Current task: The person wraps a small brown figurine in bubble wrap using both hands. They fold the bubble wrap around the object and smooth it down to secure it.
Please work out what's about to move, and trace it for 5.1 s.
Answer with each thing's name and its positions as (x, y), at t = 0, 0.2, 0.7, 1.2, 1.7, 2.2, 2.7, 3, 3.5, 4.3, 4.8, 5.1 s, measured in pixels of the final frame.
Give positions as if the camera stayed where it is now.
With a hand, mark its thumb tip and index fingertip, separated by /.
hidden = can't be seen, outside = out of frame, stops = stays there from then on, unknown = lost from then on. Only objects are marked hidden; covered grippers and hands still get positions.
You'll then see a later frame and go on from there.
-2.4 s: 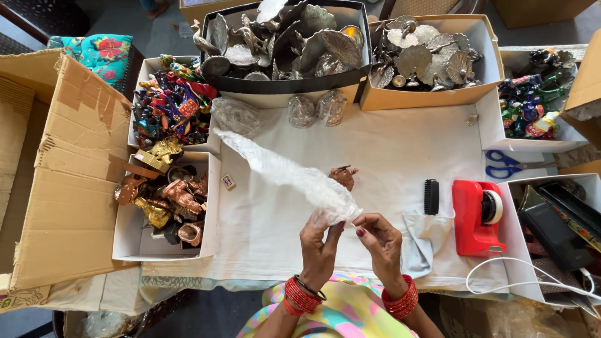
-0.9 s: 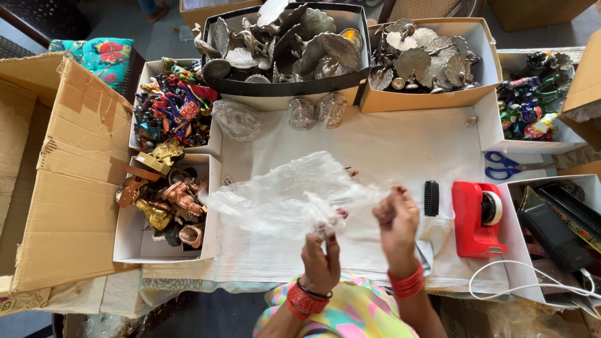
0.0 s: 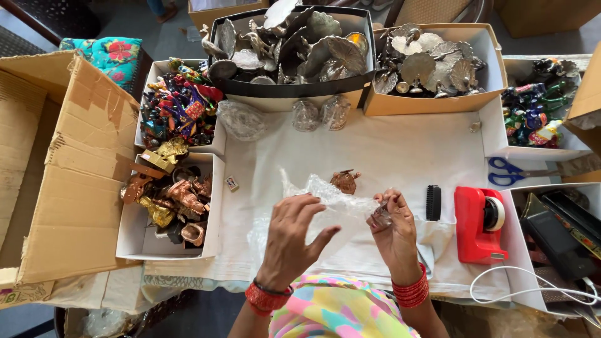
clear bubble wrap sheet: (305, 202) (282, 214) (282, 216) (290, 228) (280, 232) (274, 240) (279, 237) (281, 237) (281, 235) (285, 231) (295, 225) (294, 235)
left hand: (333, 225)/(319, 207) (360, 230)/(341, 184) (368, 232)/(347, 226) (352, 234)/(343, 238) (348, 239)/(338, 247) (345, 240)/(329, 250) (339, 236)/(321, 246) (342, 237)/(324, 247) (341, 237)/(324, 246) (341, 233)/(336, 216) (345, 216)/(355, 204) (358, 224)/(362, 220)
right hand: (395, 198)/(390, 199) (391, 203)/(385, 203) (383, 203)/(378, 203) (364, 197)/(361, 196) (369, 183)/(366, 182) (382, 181)/(381, 179) (403, 203)/(401, 197) (387, 205)/(391, 191) (390, 208)/(394, 202) (388, 217)/(393, 203) (374, 223)/(365, 202) (377, 221)/(371, 197)

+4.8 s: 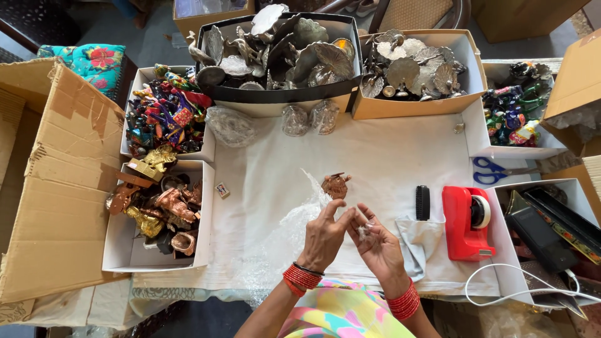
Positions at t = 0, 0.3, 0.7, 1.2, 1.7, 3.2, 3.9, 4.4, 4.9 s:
clear bubble wrap sheet: (291, 230) (291, 240) (286, 257) (286, 260) (282, 264) (281, 263) (310, 262) (320, 258) (341, 232)
left hand: (341, 220)/(351, 207) (354, 228)/(358, 224) (364, 236)/(361, 232) (361, 235)/(361, 230) (356, 229)/(358, 228) (335, 215)/(334, 216) (340, 214)/(357, 212) (345, 245)/(340, 209) (315, 238)/(297, 223)
right hand: (370, 226)/(361, 205) (373, 224)/(366, 200) (365, 226)/(368, 199) (370, 223)/(374, 198) (363, 231)/(370, 200) (378, 224)/(371, 207) (352, 247)/(354, 208) (371, 230)/(369, 226) (396, 216)/(388, 217)

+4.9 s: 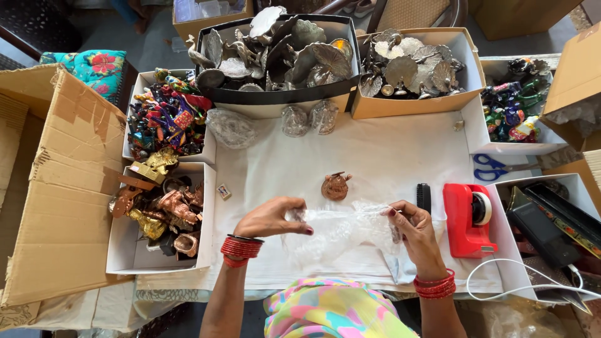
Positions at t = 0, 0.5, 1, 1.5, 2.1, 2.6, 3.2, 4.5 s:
clear bubble wrap sheet: (338, 230) (336, 218) (283, 207) (287, 224) (264, 228) (268, 240) (277, 239) (275, 234)
left hand: (312, 236)/(295, 223) (310, 201)/(301, 174) (345, 236)/(343, 204) (334, 216)/(336, 211) (353, 235)/(343, 216) (336, 243)/(333, 246) (325, 234)/(349, 249) (346, 242)/(349, 234)
right hand: (392, 213)/(385, 214) (391, 222)/(386, 224) (349, 233)/(353, 198) (369, 216)/(361, 215) (361, 227)/(364, 217) (363, 234)/(374, 234) (362, 228)/(368, 230) (355, 238)/(356, 228)

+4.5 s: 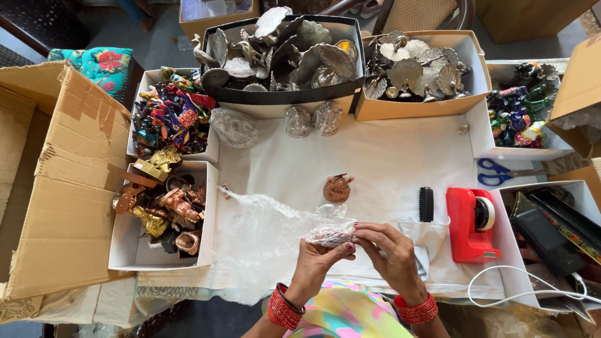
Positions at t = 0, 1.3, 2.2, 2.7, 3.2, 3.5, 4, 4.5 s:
clear bubble wrap sheet: (277, 235) (281, 239) (277, 245) (277, 251) (283, 245) (278, 245) (282, 243) (283, 242)
left hand: (348, 244)/(351, 237) (349, 252)/(349, 228) (331, 224)/(335, 228) (340, 233)/(348, 234) (338, 233)/(347, 236) (343, 243)/(349, 226) (345, 238)/(349, 242) (339, 234)/(341, 234)
right hand: (358, 241)/(359, 231) (363, 236)/(359, 217) (359, 250)/(356, 234) (362, 252)/(353, 238) (361, 259)/(359, 237) (363, 258)/(360, 241) (361, 245)/(363, 234) (368, 243)/(370, 236)

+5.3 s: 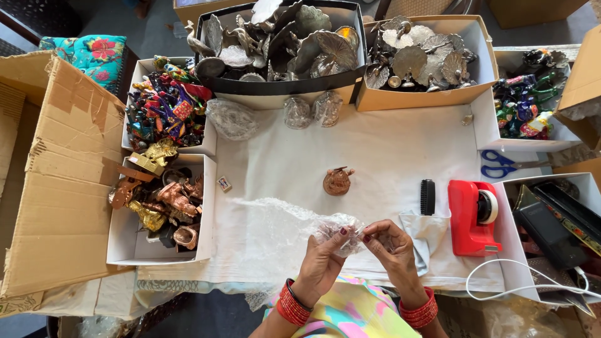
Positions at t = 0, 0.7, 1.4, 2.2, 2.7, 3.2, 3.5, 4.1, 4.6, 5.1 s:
clear bubble wrap sheet: (289, 233) (286, 232) (286, 230) (296, 223) (296, 227) (294, 227) (296, 227) (301, 229) (302, 229) (309, 221)
left hand: (344, 233)/(348, 228) (346, 232)/(348, 227) (350, 232)/(349, 225) (350, 236)/(345, 221) (342, 231)/(342, 225) (346, 233)/(350, 228) (348, 234)/(353, 227) (353, 236)/(354, 230) (345, 232)/(346, 222) (350, 238)/(343, 212)
right hand: (368, 239)/(368, 232) (356, 233)/(362, 224) (360, 230)/(361, 227) (367, 230)/(362, 232) (370, 236)/(374, 233) (358, 232)/(362, 228) (365, 230)/(365, 226) (362, 232)/(364, 227) (371, 222)/(366, 217) (371, 224)/(369, 225)

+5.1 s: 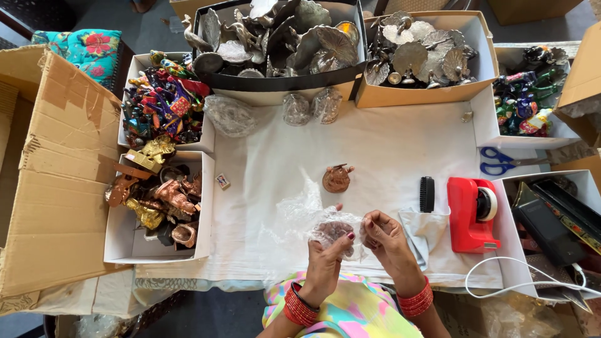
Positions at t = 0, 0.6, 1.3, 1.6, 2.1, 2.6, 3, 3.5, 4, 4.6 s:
clear bubble wrap sheet: (308, 221) (311, 214) (327, 214) (328, 220) (334, 226) (335, 224) (341, 228) (342, 225) (338, 210) (331, 210)
left hand: (349, 238)/(342, 211) (351, 237)/(335, 204) (334, 226)/(342, 221) (336, 229)/(341, 231) (334, 227)/(339, 229) (330, 224)/(338, 225) (315, 222)/(321, 221) (337, 239)/(342, 221) (348, 218)/(348, 218) (356, 214)/(346, 221)
right hand: (370, 223)/(368, 224) (374, 226)/(360, 227) (381, 221)/(379, 217) (382, 223)/(380, 222) (381, 224)/(378, 223) (384, 219)/(384, 217) (392, 218)/(391, 219) (390, 219)/(387, 222) (401, 220)/(414, 206) (363, 226)/(369, 216)

